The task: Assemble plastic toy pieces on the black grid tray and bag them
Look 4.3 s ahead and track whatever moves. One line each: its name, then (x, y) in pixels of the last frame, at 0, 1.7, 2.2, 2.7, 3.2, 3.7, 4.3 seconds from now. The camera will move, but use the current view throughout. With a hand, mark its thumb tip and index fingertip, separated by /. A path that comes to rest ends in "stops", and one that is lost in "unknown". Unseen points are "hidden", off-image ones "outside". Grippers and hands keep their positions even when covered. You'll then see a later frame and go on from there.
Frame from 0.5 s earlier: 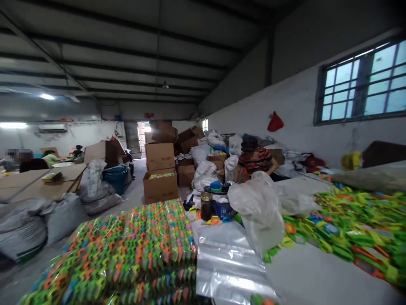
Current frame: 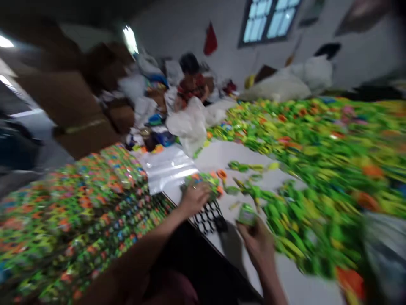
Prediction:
left hand: (209, 198)/(214, 195) (212, 192)/(214, 182) unknown

